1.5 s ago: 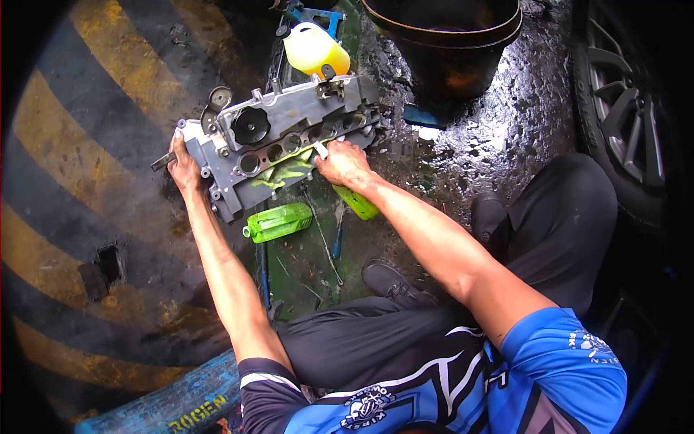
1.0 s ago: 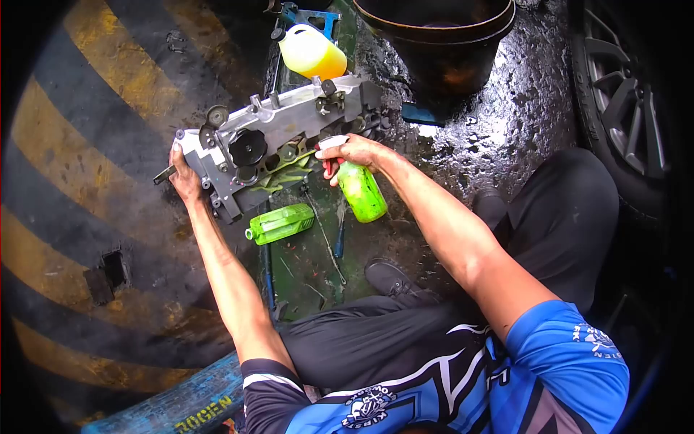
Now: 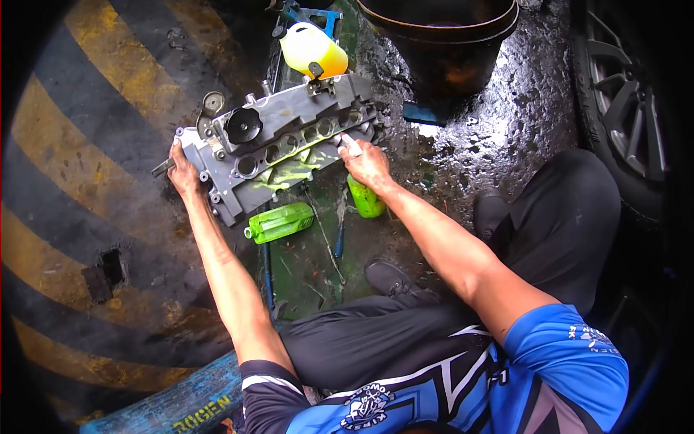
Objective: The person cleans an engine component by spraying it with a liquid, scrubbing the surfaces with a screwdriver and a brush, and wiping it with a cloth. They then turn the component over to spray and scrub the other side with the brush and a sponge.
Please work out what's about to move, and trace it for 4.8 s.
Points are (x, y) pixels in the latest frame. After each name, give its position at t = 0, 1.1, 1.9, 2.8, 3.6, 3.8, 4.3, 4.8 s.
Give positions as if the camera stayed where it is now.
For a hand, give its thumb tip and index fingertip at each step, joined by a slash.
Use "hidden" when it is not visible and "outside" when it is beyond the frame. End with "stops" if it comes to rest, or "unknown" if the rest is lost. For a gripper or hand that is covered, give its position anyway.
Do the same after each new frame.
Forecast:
green spray bottle with white trigger: (365, 194) (392, 180) (383, 181) (374, 151) (391, 157) stops
small thin dark scrubbing brush: hidden hidden hidden hidden hidden (393, 84) (351, 117) (354, 119)
left hand: (174, 141)/(188, 141) (176, 153)/(182, 146) (177, 159)/(183, 152) (175, 150)/(182, 144) (174, 143)/(183, 145) (176, 142)/(188, 140) (177, 151)/(181, 145) (185, 162)/(180, 150)
right hand: (340, 151)/(351, 149) (377, 138)/(387, 141) (350, 144)/(349, 140) (351, 153)/(361, 135) (421, 86)/(422, 83) (409, 83)/(409, 82) (357, 118)/(364, 118) (355, 127)/(361, 131)

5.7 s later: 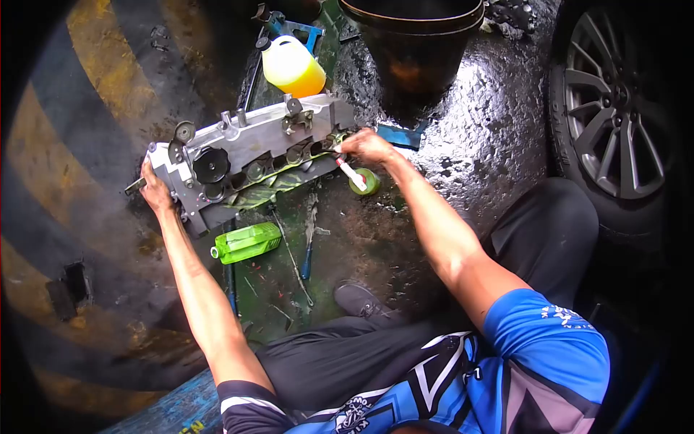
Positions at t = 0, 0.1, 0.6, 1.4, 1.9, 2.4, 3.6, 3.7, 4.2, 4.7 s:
grey metal engine valve cover: (253, 154) (252, 153) (251, 155) (247, 155) (248, 155) (249, 158) (251, 156) (250, 156) (249, 160) (240, 165)
small thin dark scrubbing brush: (334, 146) (334, 151) (332, 147) (322, 151) (328, 147) (332, 140) (345, 137) (354, 139) (353, 131) (240, 182)
right hand: (341, 150)/(336, 151) (344, 151)/(339, 153) (335, 146)/(334, 146) (328, 151)/(330, 151) (333, 145)/(328, 151) (337, 139)/(336, 144) (350, 139)/(349, 135) (362, 140)/(360, 136) (367, 125)/(367, 124) (252, 178)/(254, 178)

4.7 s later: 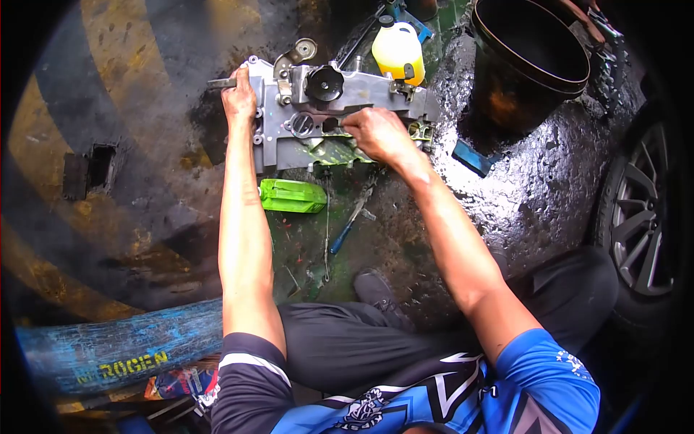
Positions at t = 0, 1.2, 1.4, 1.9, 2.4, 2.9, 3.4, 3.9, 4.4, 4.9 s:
small thin dark scrubbing brush: (336, 128) (345, 127) (338, 127) (338, 132) (342, 133) (390, 130) (366, 131) (369, 133) (384, 133) (376, 134)
right hand: (351, 129)/(351, 130) (358, 128)/(353, 123) (346, 125)/(345, 122) (355, 131)/(353, 124) (364, 146)/(358, 134) (410, 134)/(406, 129) (382, 134)/(379, 131) (387, 134)/(382, 133) (395, 149)/(389, 146) (392, 132)/(399, 131)

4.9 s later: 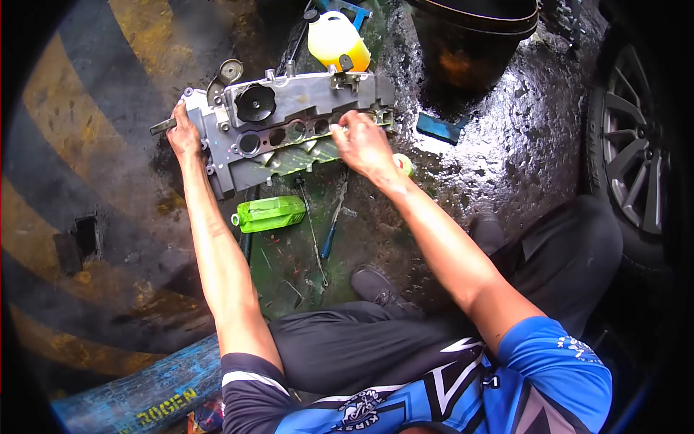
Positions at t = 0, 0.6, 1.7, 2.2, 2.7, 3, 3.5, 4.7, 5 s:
green spray bottle with white trigger: (402, 165) (402, 165) (383, 153) (398, 179) (392, 183) (389, 186) (383, 191) (397, 181) (402, 175)
small thin dark scrubbing brush: (327, 133) (345, 169) (350, 175) stops
right hand: (338, 128)/(347, 125) (335, 179)/(338, 182) (373, 155)/(374, 141) (365, 145)/(378, 145) (363, 140)/(365, 147) (359, 148)/(365, 151) (360, 145)/(374, 146) (389, 135)/(397, 140) (389, 130)/(391, 142)

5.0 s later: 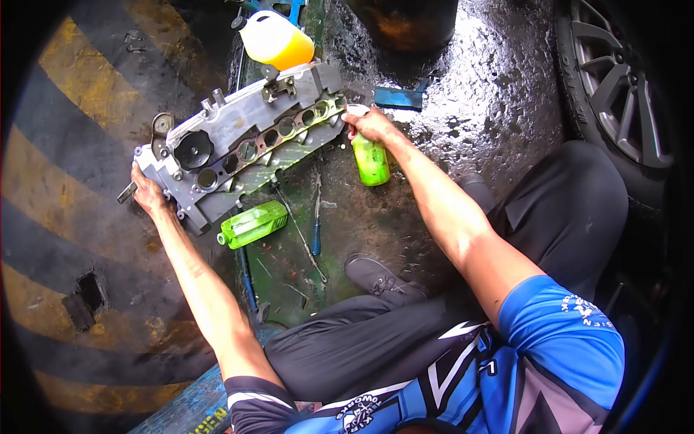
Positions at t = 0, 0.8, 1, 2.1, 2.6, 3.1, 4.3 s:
grey metal engine valve cover: (245, 139) (246, 136) (245, 136) (242, 144) (241, 134) (239, 142) (226, 147)
green spray bottle with white trigger: (370, 157) (375, 162) (374, 162) (338, 185) (328, 193) (320, 193) (297, 213)
left hand: (135, 164)/(143, 159) (143, 171)/(139, 167) (139, 172)/(139, 164) (137, 165)/(145, 162) (134, 164)/(139, 155) (131, 159)/(139, 153) (124, 157)/(132, 147)
right hand: (341, 118)/(348, 129) (348, 121)/(360, 124) (345, 123)/(361, 123) (297, 156)/(298, 145) (279, 163)/(296, 168) (276, 161)/(290, 154) (237, 191)/(260, 184)

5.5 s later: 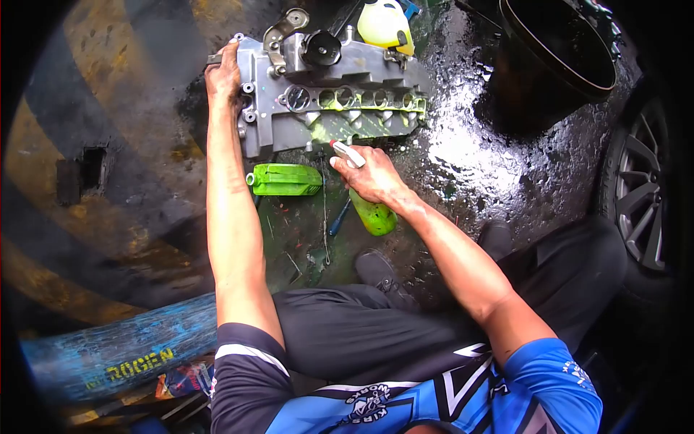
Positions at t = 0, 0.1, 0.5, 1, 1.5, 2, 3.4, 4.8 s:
grey metal engine valve cover: (331, 92) (328, 93) (327, 96) (327, 93) (325, 86) (320, 68) (297, 89) (319, 75)
green spray bottle with white trigger: (372, 208) (367, 215) (365, 209) (345, 206) (334, 189) (334, 172) (378, 130) (392, 164)
left hand: (235, 41)/(241, 49) (233, 46)/(240, 58) (231, 52)/(237, 59) (233, 48)/(240, 52) (240, 39)/(243, 40) (244, 32)/(249, 33) (249, 25)/(249, 39) (229, 41)/(242, 43)
right hand: (331, 161)/(344, 165) (331, 170)/(344, 176) (329, 164)/(329, 155) (293, 155)/(308, 154) (263, 140)/(281, 133) (258, 124)/(283, 122) (305, 69)/(334, 77) (311, 97)/(331, 90)

